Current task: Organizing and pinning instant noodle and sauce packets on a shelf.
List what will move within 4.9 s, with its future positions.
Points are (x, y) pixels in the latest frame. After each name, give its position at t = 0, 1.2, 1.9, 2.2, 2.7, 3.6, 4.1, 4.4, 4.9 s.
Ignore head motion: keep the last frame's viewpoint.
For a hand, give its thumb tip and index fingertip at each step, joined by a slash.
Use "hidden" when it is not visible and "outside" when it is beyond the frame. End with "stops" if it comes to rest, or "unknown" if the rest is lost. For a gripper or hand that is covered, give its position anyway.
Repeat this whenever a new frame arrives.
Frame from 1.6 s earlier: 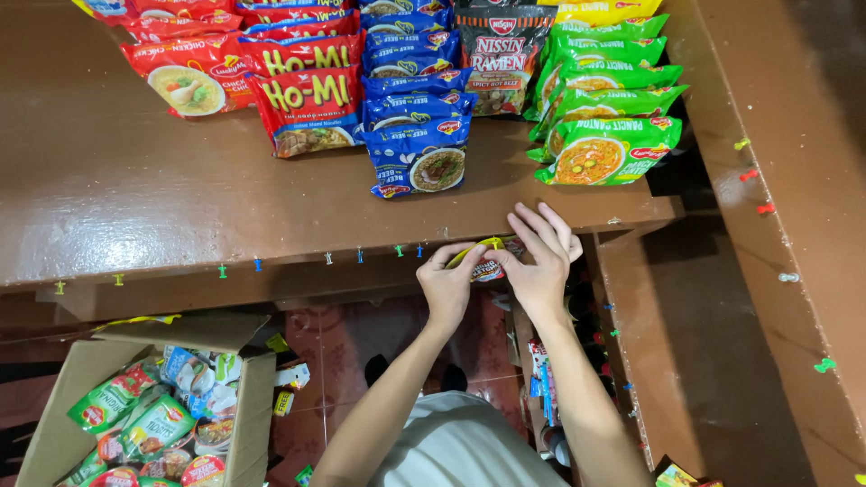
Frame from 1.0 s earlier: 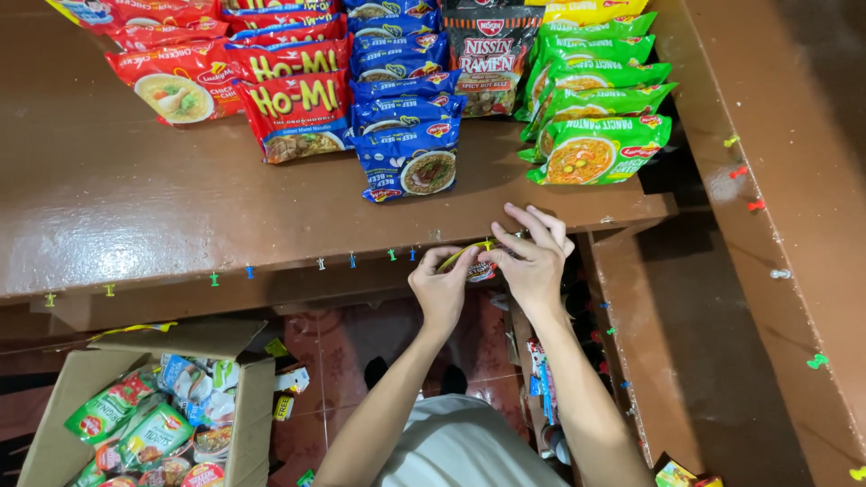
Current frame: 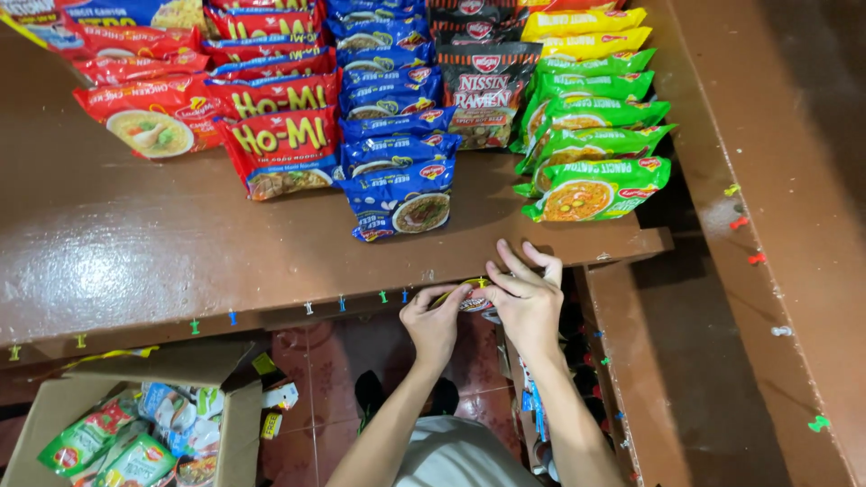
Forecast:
red and yellow Papa banana ketchup pouch: (471, 298) (452, 285) (452, 284) (448, 281) (472, 278) stops
left hand: (462, 286)/(456, 287) (474, 299)/(483, 301) (474, 278)/(492, 290) (469, 273)/(482, 296) (406, 327)/(435, 325) outside outside outside outside
right hand: (476, 294)/(489, 265) (486, 279)/(469, 293) (486, 277)/(470, 285) (484, 274)/(473, 288) (446, 330)/(434, 344) (193, 458)/(201, 456) (147, 461)/(160, 458) (151, 446)/(166, 443) (157, 450)/(171, 446)

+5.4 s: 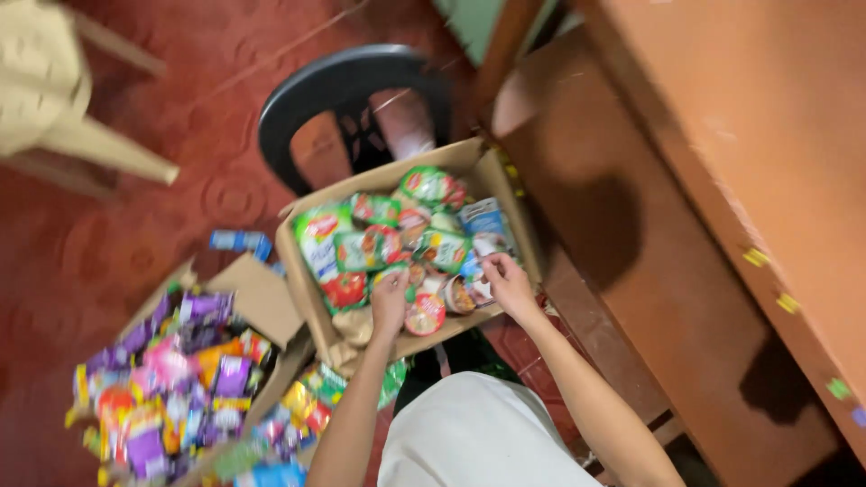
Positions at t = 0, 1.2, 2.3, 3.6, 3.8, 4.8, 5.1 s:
left hand: (405, 271)/(411, 281) outside outside outside outside outside outside
right hand: (484, 264)/(483, 265) outside outside outside outside outside outside

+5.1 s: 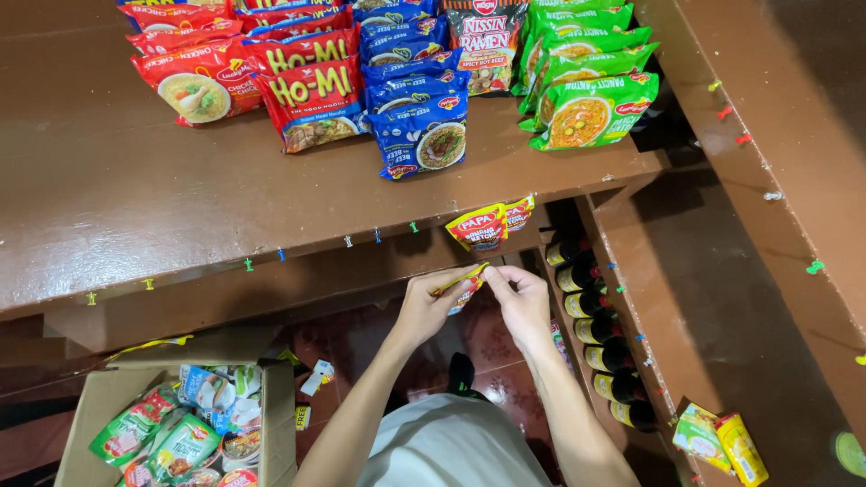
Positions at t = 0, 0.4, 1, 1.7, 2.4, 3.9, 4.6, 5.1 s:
red and yellow Papa banana ketchup pouch: (461, 289) (464, 287) (466, 250) (467, 248) (465, 246) (478, 244) (489, 234) (454, 235)
blue push pin: (484, 269) (484, 264) (483, 221) (479, 222) hidden hidden hidden hidden
left hand: (468, 284)/(474, 267) (467, 281)/(474, 265) (470, 237)/(472, 222) (472, 229)/(472, 217) (472, 226)/(469, 223) (485, 225)/(484, 194) (503, 234)/(498, 206) (473, 316)/(471, 306)
right hand: (490, 270)/(483, 274) (491, 267)/(497, 264) (485, 227)/(483, 233) (485, 220)/(484, 221) (487, 220)/(479, 225) (497, 223)/(490, 192) (518, 230)/(517, 189) (501, 307)/(498, 295)

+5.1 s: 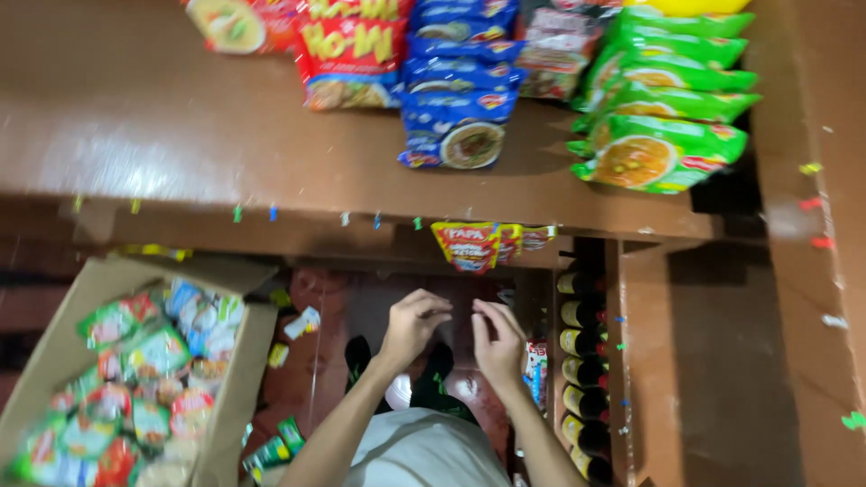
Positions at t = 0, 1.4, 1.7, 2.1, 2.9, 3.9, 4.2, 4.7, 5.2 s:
green Del Monte pineapple tidbits pouch: (156, 352) (156, 352) (156, 352) (156, 352) hidden (190, 331) (275, 327) (397, 304) (389, 270)
left hand: (447, 315)/(447, 305) (116, 434)/(152, 388) (54, 439)/(96, 395) (101, 371)/(86, 364) (99, 378)/(89, 362) (128, 319)/(169, 322) (234, 302)/(257, 310) (382, 298)/(387, 280) (374, 247)/(377, 242)
right hand: (477, 315)/(478, 302) outside/(26, 486) (56, 455)/(31, 423) (153, 341)/(161, 321) (74, 371)/(71, 370) (190, 331)/(197, 316) (249, 363)/(261, 333) (384, 338)/(395, 313) (413, 234)/(420, 236)

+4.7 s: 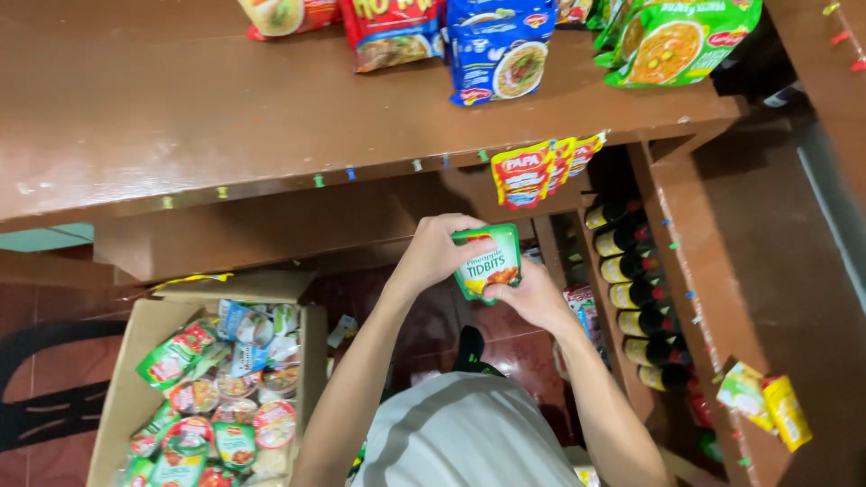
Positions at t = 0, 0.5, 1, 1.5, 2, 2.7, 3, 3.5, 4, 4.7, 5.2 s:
green Del Monte pineapple tidbits pouch: (487, 261) (468, 233) (463, 231) (459, 239) (458, 240) (500, 228) (500, 203) (499, 200) (502, 198) (505, 199) (493, 193)
green push pin: (483, 156) (483, 156) (480, 165) (486, 157) (503, 172) (527, 193) (527, 164) (524, 155) (525, 149) (525, 148) hidden
left hand: (490, 246)/(486, 231) (460, 206)/(458, 203) (457, 205)/(453, 200) (458, 209)/(450, 204) (457, 207)/(451, 204) (509, 210)/(511, 194) (509, 179)/(507, 165) (506, 169)/(503, 159) (507, 160)/(499, 160) (507, 159)/(499, 157) (489, 193)/(459, 182)
right hand: (486, 293)/(489, 268) (500, 183)/(503, 186) (484, 159)/(483, 174) (483, 159)/(493, 174) (497, 200)/(492, 223) (524, 201)/(526, 205) (523, 171)/(523, 175) (518, 161)/(520, 169) (518, 156)/(517, 162) (519, 152)/(515, 159) (524, 172)/(527, 183)

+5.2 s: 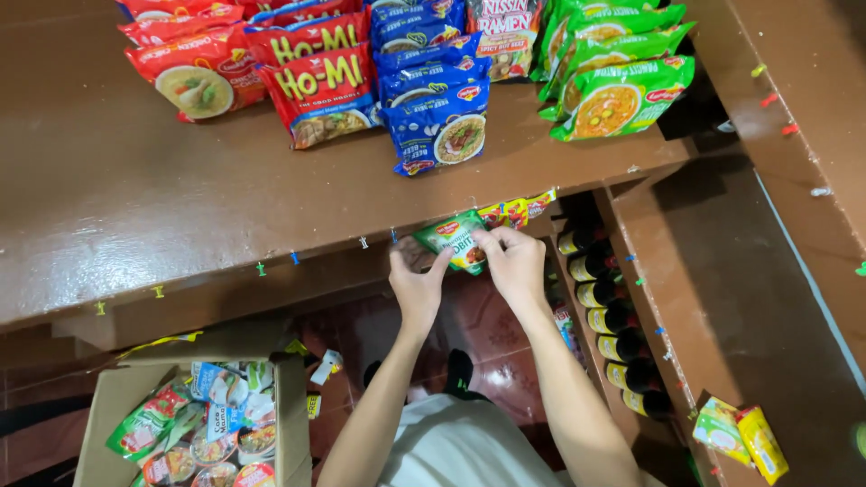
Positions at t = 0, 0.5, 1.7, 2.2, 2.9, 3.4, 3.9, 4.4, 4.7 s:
green Del Monte pineapple tidbits pouch: outside outside outside outside outside outside (253, 424) (392, 355) (429, 345)
left hand: (447, 252)/(417, 240) (450, 240)/(432, 235) (318, 366)/(308, 360) outside outside outside (192, 442)/(199, 430) (359, 348)/(366, 351) (404, 348)/(407, 331)
right hand: (478, 233)/(482, 242) (483, 221)/(478, 220) (327, 363)/(332, 363) (222, 477)/outside outside outside (207, 409)/(211, 407) (386, 341)/(387, 343) (423, 331)/(428, 333)

